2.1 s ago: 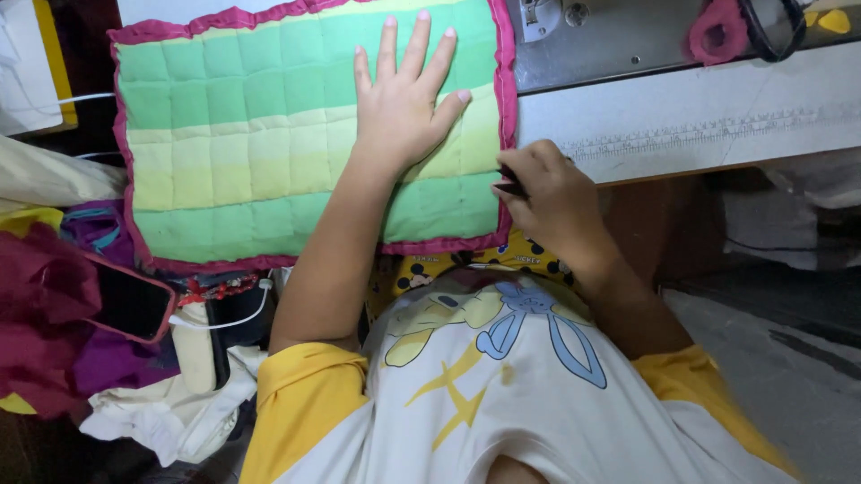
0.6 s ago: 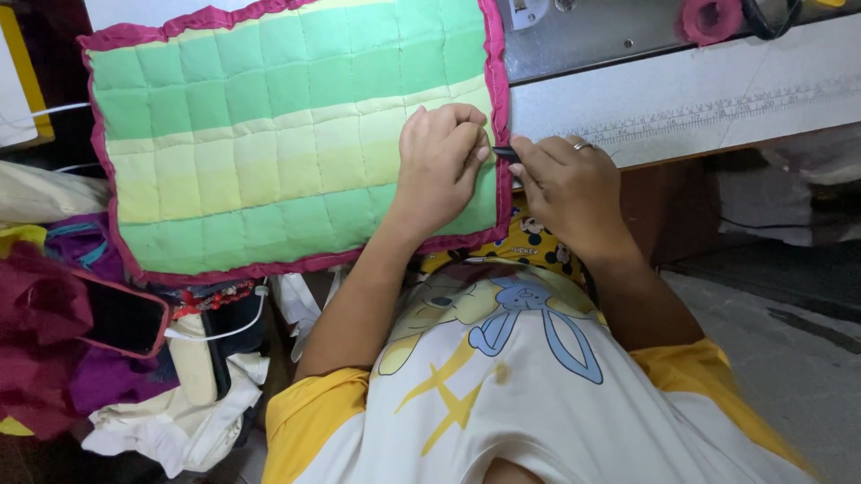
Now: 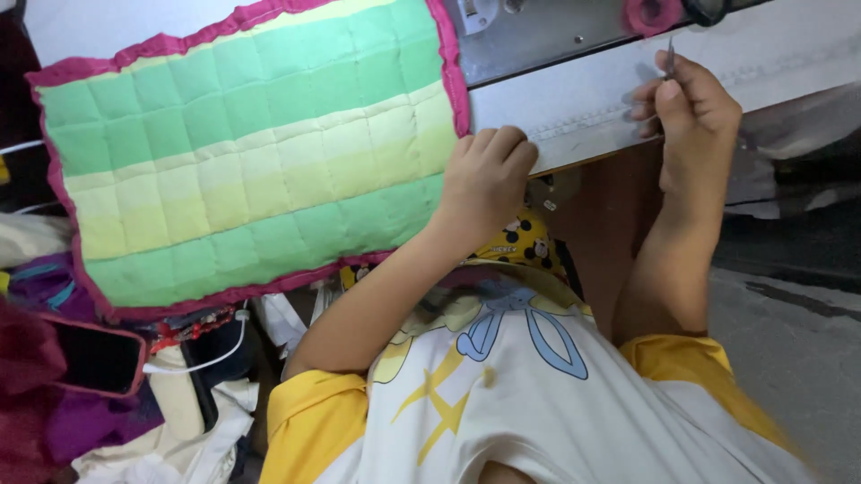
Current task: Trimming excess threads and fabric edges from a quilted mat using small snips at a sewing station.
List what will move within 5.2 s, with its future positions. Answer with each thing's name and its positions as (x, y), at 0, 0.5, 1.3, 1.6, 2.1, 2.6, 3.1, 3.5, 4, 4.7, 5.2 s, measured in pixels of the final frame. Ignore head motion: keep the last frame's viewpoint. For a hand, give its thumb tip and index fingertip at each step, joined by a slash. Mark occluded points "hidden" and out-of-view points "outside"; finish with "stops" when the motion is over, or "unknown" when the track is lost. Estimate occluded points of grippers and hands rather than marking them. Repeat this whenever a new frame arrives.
red thread snips with black blades: (670, 65) (650, 56) (675, 75) (665, 66) (661, 70) (670, 36) hidden hidden hidden (595, 119) (643, 62)
left hand: (508, 158)/(521, 166) (568, 106)/(602, 85) (461, 128)/(440, 78) (468, 132)/(455, 82) (501, 135)/(460, 73) (497, 129)/(455, 73) (499, 128)/(456, 71) (498, 128)/(456, 72) (498, 128)/(456, 72) (493, 125)/(465, 72) (488, 122)/(464, 72)
right hand: (660, 85)/(654, 57) (646, 74)/(667, 29) (587, 168)/(576, 158) (658, 94)/(648, 85) (695, 75)/(674, 61) (715, 33)/(695, 30) (711, 30)/(683, 26) (705, 37)/(680, 28) (697, 40)/(675, 32) (581, 125)/(586, 82) (645, 78)/(651, 39)

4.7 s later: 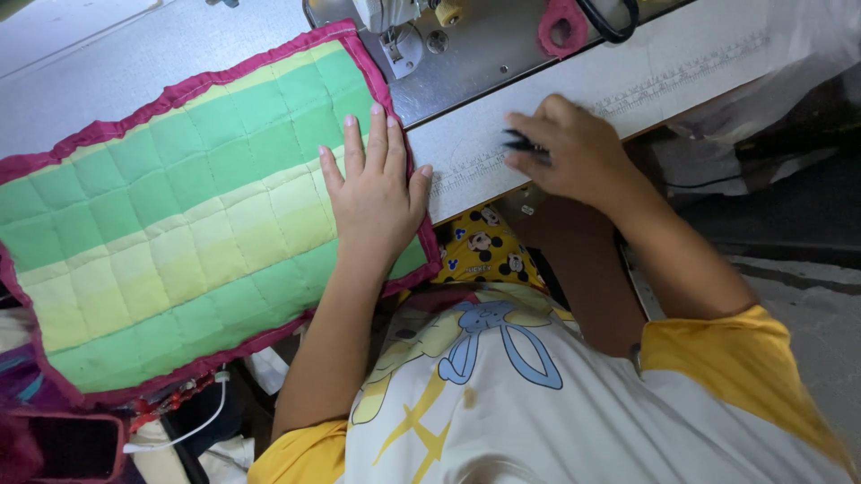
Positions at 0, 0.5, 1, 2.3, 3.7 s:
red thread snips with black blades: (529, 145) (566, 85) (590, 95) stops
left hand: (430, 166)/(394, 120) (424, 165)/(394, 121) (479, 183)/(476, 151) (365, 144)/(371, 129) (375, 149)/(374, 129)
right hand: (515, 153)/(513, 112) (570, 100)/(567, 65) (535, 143)/(506, 141) (479, 176)/(458, 150) (538, 172)/(542, 176)

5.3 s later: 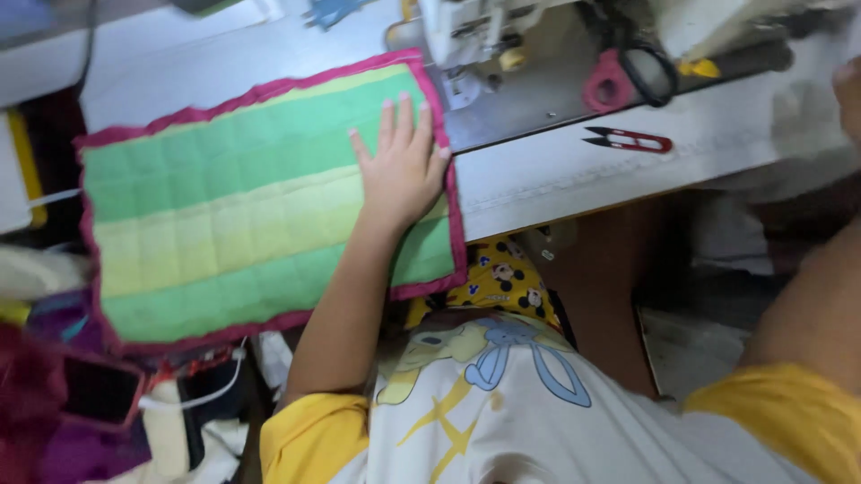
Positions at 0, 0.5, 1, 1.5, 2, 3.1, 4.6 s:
green and yellow quilted mat with pink trim: (276, 208) (291, 236) (294, 227) (373, 226) (378, 245) (376, 254) (344, 199)
left hand: (448, 142)/(427, 100) (389, 226)/(380, 186) (155, 107)/(114, 97) (134, 154)/(124, 186) (297, 149)/(295, 116) (188, 189)/(180, 207) (245, 119)/(243, 107)
right hand: (777, 201)/(765, 181) (466, 148)/(475, 110) (468, 155)/(464, 145) (557, 99)/(566, 103) (447, 145)/(423, 108) (514, 143)/(518, 135) unknown

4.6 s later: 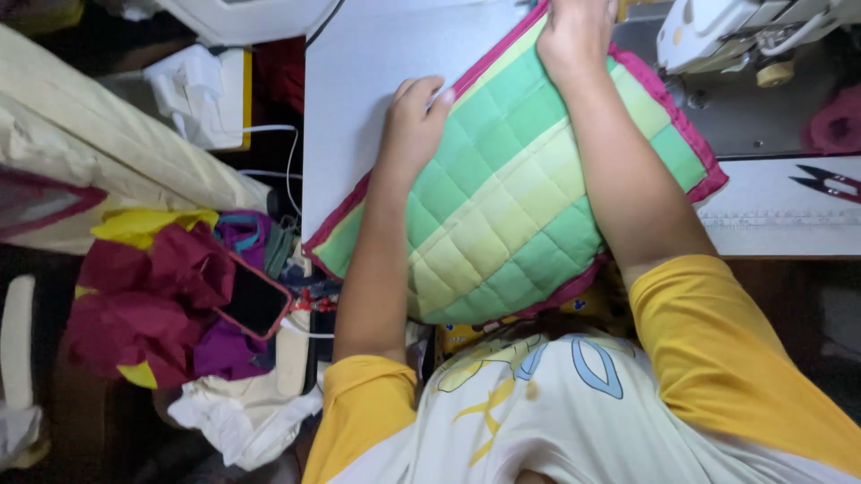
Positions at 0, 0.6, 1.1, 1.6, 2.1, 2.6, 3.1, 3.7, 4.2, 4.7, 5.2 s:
green and yellow quilted mat with pink trim: (518, 191) (518, 188) (520, 184) (517, 193) (516, 182) (519, 187) (494, 176) (478, 162) (458, 166) (452, 171) (445, 183)
left hand: (448, 98)/(445, 86) (425, 132)/(408, 147) (323, 243)/(329, 244) (500, 53)/(488, 35) (429, 132)/(419, 153) (347, 241)/(345, 255) (291, 205)/(280, 218) (266, 163)/(277, 163) (258, 153)/(265, 164) (396, 182)/(369, 152) (450, 257)/(467, 230)

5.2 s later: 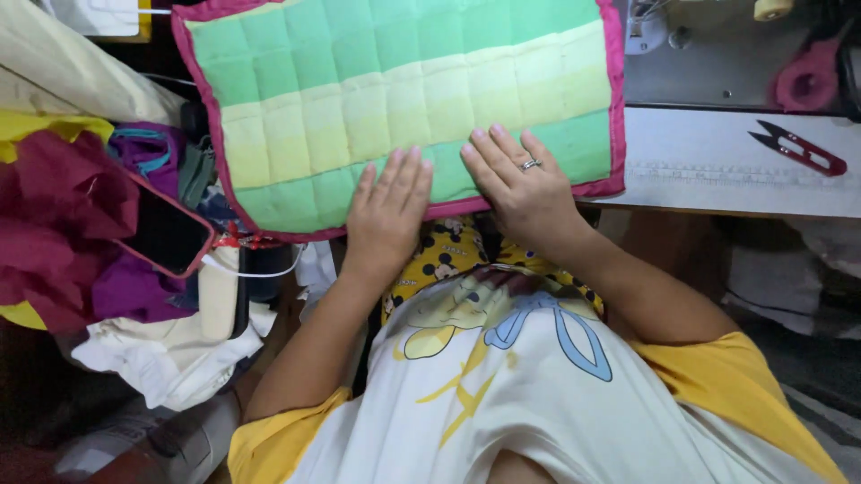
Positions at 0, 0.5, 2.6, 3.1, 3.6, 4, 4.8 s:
green and yellow quilted mat with pink trim: (410, 105) (397, 92) (409, 114) (406, 107) (405, 90) (420, 77) (422, 86)
left hand: (412, 195)/(434, 164) (300, 195)/(301, 165) (250, 234)/(252, 232) (251, 215)/(245, 211) (221, 183)/(216, 177) (256, 187)/(249, 185) (300, 196)/(312, 196)
right hand: (483, 189)/(462, 145) (547, 173)/(527, 150) unknown

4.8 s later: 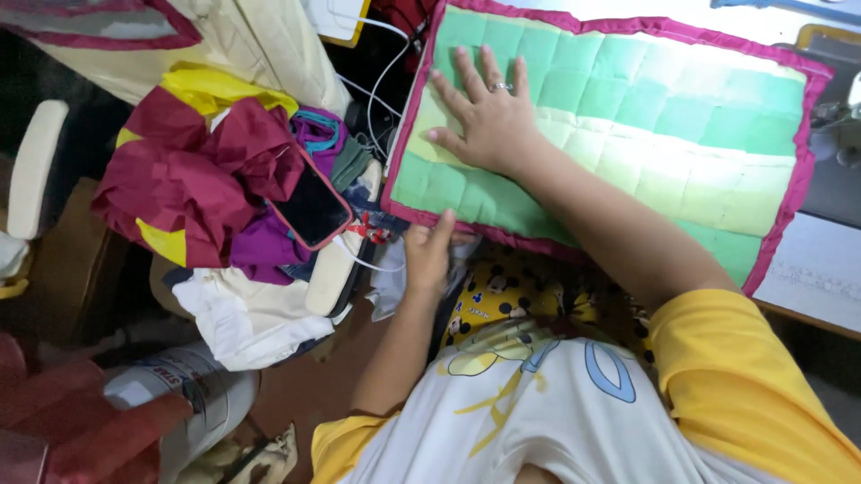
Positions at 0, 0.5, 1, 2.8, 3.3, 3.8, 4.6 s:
green and yellow quilted mat with pink trim: (599, 145) (594, 151) (609, 162) (580, 135) (624, 115) (623, 117) (584, 164)
left hand: (444, 210)/(448, 213) (418, 187)/(406, 204) (607, 156)/(610, 100) (754, 33)/(762, 47) unknown
right hand: (420, 125)/(431, 63) (462, 117)/(472, 59) (587, 155)/(599, 105) (711, 241)/(726, 228) (652, 248)/(638, 218) (678, 263)/(665, 238) (648, 192)/(665, 142)

